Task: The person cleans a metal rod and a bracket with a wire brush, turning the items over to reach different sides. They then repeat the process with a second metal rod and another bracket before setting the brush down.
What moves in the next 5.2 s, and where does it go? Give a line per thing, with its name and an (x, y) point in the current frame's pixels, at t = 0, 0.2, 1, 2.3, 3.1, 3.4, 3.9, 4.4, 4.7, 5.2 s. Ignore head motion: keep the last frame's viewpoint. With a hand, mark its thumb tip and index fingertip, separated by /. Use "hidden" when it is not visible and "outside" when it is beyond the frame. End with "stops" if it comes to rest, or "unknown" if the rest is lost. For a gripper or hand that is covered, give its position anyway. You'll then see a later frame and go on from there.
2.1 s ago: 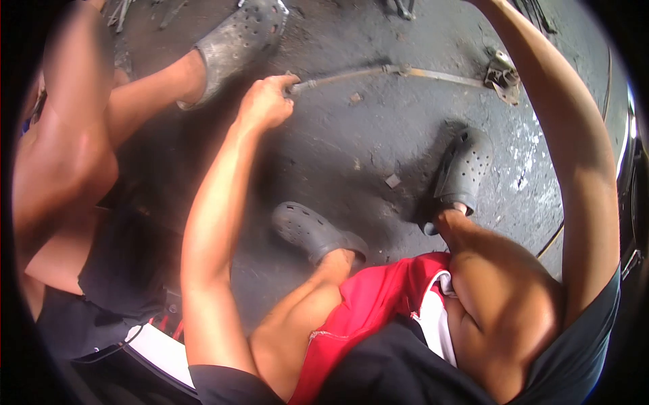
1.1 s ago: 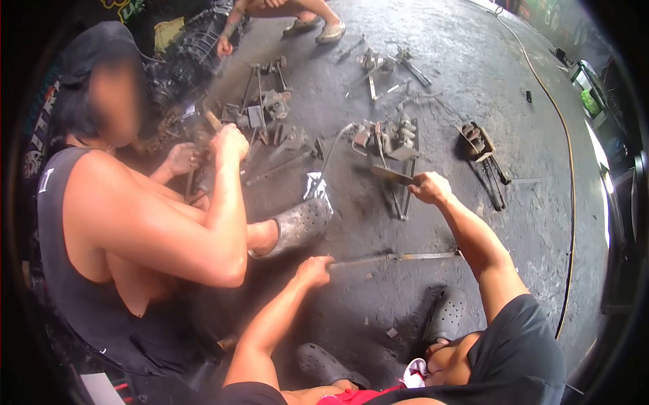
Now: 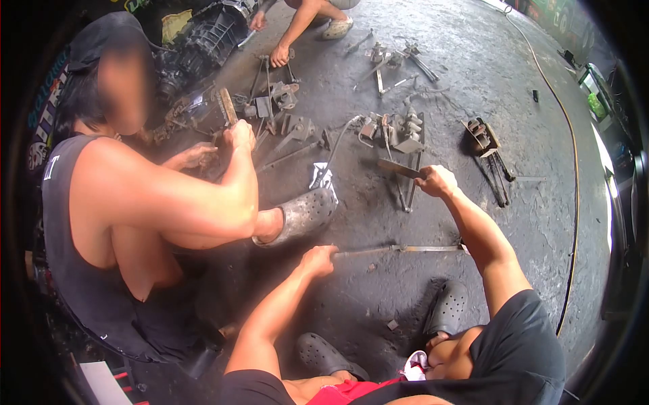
jointed metal linkage rod with bracket: (396, 248) (397, 248) (397, 248) (403, 246) (404, 244) (402, 244) (398, 239) stops
wooden-handled wire brush: (404, 170) (404, 170) (402, 169) (419, 168) (414, 249) (409, 242) (420, 236) (417, 244) stops
left hand: (327, 261)/(336, 247) (326, 261)/(336, 247) (347, 263)/(350, 248) (358, 263)/(350, 263) (375, 275)/(364, 284) (375, 277)/(365, 286) (372, 271)/(362, 280) (369, 269)/(360, 276) (374, 264)/(367, 270) (388, 274)/(385, 279)
right hand: (417, 179)/(421, 176) (417, 179)/(421, 176) (416, 178)/(423, 176) (435, 181)/(443, 179) (417, 274)/(425, 254) (413, 274)/(423, 254) (420, 263)/(430, 244) (422, 267)/(430, 247) (419, 272)/(428, 252) (421, 273)/(430, 255)

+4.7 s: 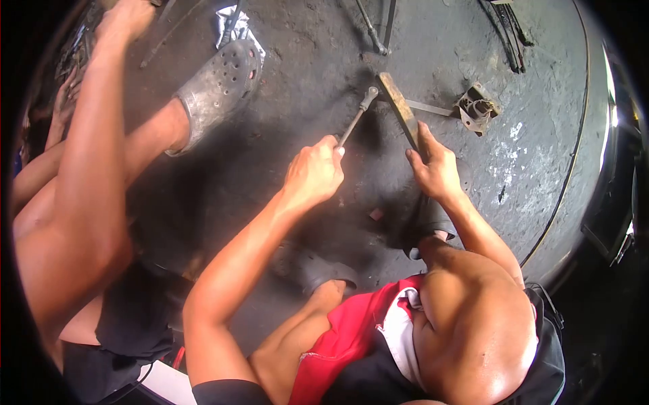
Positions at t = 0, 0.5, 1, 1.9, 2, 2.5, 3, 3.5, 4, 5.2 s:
jointed metal linkage rod with bracket: (373, 92) (374, 91) (376, 85) (373, 96) (375, 95) (380, 110) (377, 105) (399, 123) (391, 96) (391, 84)
wooden-handled wire brush: (403, 111) (406, 111) (414, 106) (362, 121) (334, 104) (365, 132) (407, 143) (393, 146) (394, 102) (414, 112)
left hand: (339, 145)/(330, 152) (364, 157)/(360, 161) (322, 123)/(317, 117) (311, 131)/(304, 97) (311, 131)/(304, 97) (313, 136)/(305, 99) (310, 132)/(309, 111) (334, 153)/(319, 158) (354, 125)/(343, 148) (357, 120)/(343, 137)
right hand: (412, 150)/(422, 119) (416, 154)/(427, 125) (430, 150)/(438, 118) (380, 154)/(380, 118) (373, 146)/(371, 111) (389, 163)/(386, 125) (424, 177)/(426, 144) (414, 180)/(420, 148) (417, 145)/(423, 123) (428, 154)/(436, 127)

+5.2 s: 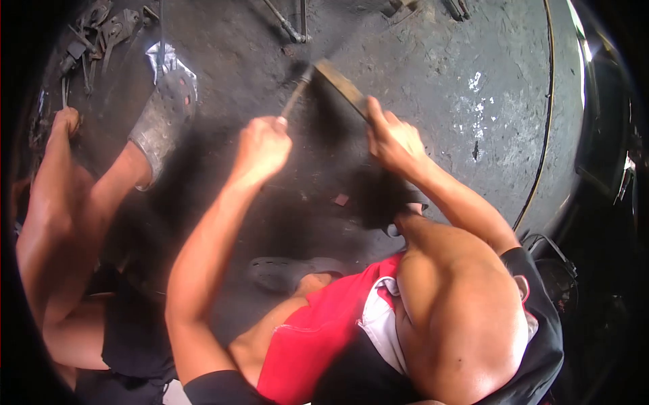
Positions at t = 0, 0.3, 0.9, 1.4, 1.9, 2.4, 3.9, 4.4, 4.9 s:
jointed metal linkage rod with bracket: (311, 70) (305, 63) (323, 80) (319, 87) (325, 77) (325, 82) (326, 87) (362, 116) (362, 114)
wooden-handled wire brush: (346, 90) (396, 92) (386, 105) (345, 92) (359, 68) (324, 72) (354, 87) (352, 116) (390, 127)
left hand: (284, 115)/(277, 135) (266, 108)/(265, 129) (280, 116)/(282, 139) (281, 118)/(282, 140) (283, 115)/(282, 136) (290, 119)/(289, 143) (286, 121)/(284, 141) (315, 132)/(310, 152) (313, 131)/(308, 151)
right hand: (372, 128)/(373, 98) (408, 131)/(414, 102) (402, 145)/(409, 117) (383, 115)/(382, 85) (387, 104)/(384, 75) (351, 110)/(353, 84) (374, 139)/(374, 111) (377, 146)/(381, 129) (405, 150)/(406, 133)

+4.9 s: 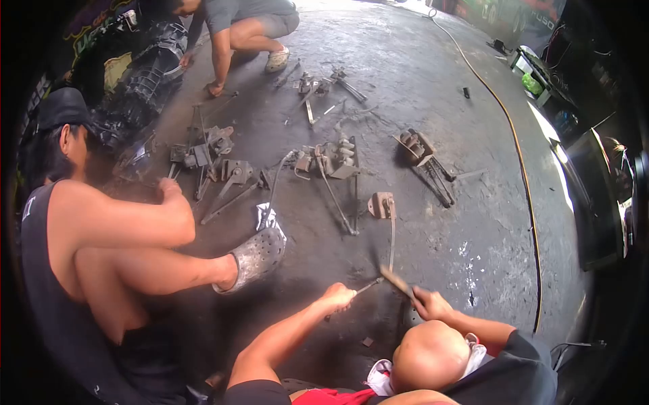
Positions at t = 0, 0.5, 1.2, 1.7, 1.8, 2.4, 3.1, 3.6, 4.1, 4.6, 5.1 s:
jointed metal linkage rod with bracket: (384, 278) (367, 265) (349, 259) (344, 251) (344, 250) (341, 248) (347, 257) (350, 256) (350, 256) (340, 249) (328, 240)
wooden-handled wire brush: (400, 283) (412, 256) (400, 281) (382, 297) (377, 265) (344, 264) (327, 291) (337, 283) (353, 274) (334, 272) (329, 249)
left hand: (355, 288)/(350, 299) (343, 282)/(333, 290) (322, 283)/(315, 289) (329, 278)/(323, 288) (330, 278)/(323, 288) (329, 275)/(322, 285) (303, 289)/(312, 292) (307, 282)/(315, 287) (306, 281)/(313, 284) (310, 274)/(314, 273) (322, 272)/(311, 266)
right hand: (408, 295)/(410, 287) (419, 279)/(424, 266) (411, 301)/(414, 286) (396, 303)/(394, 287) (389, 287)/(388, 271) (365, 281)/(364, 267) (357, 304)/(354, 286) (363, 300)/(361, 281) (369, 302)/(368, 285) (352, 293)/(351, 279) (348, 274)/(348, 257)

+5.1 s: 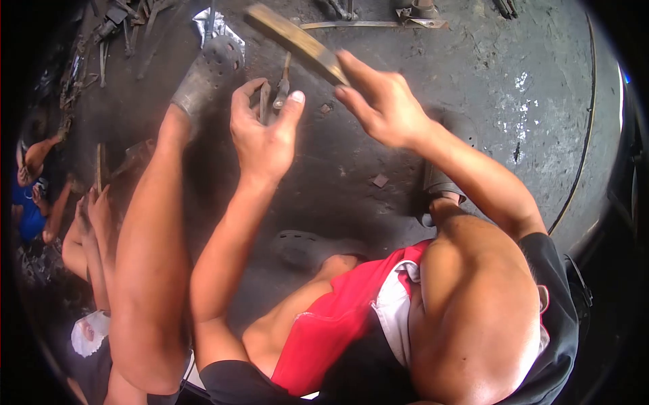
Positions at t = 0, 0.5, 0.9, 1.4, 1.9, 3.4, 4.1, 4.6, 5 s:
jointed metal linkage rod with bracket: (296, 27) (303, 11) outside outside outside outside stops
wooden-handled wire brush: (299, 44) (356, 2) (349, 9) (283, 21) (256, 14) (271, 24) outside (263, 2) outside
left hand: (289, 89)/(271, 81) (244, 56)/(235, 53) outside/(221, 10) (209, 4)/(209, 11) (189, 10)/(189, 24) (192, 7)/(192, 23) outside/(197, 16) outside/(188, 14) outside/(199, 12)
right hand: (342, 89)/(341, 55) (382, 48)/(389, 23) (372, 47)/(379, 28) (317, 51)/(314, 16) (308, 58)/(306, 24) (311, 54)/(307, 24) (269, 9)/outside (285, 14)/outside (272, 3)/outside

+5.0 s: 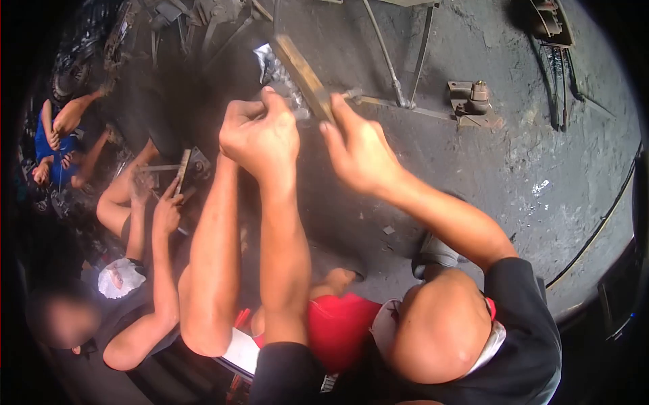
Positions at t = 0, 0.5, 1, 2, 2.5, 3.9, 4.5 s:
jointed metal linkage rod with bracket: (355, 95) (361, 93) (352, 99) (359, 93) (366, 98) (361, 106) (371, 181)
wooden-handled wire brush: (305, 81) (316, 90) (369, 104) (330, 112) (337, 132) (395, 174) (519, 299)
left hand: (266, 87)/(266, 109) (281, 95)/(282, 117) (275, 106)/(280, 123) (265, 91)/(270, 112) (266, 79)/(268, 97) (326, 140)/(321, 124) (332, 175)/(327, 174)
right hand: (332, 134)/(340, 106) (339, 130)/(345, 102) (381, 153)/(390, 125) (339, 167)/(352, 130) (344, 193)/(352, 158) (417, 205)/(425, 185) (494, 320)/(509, 322)

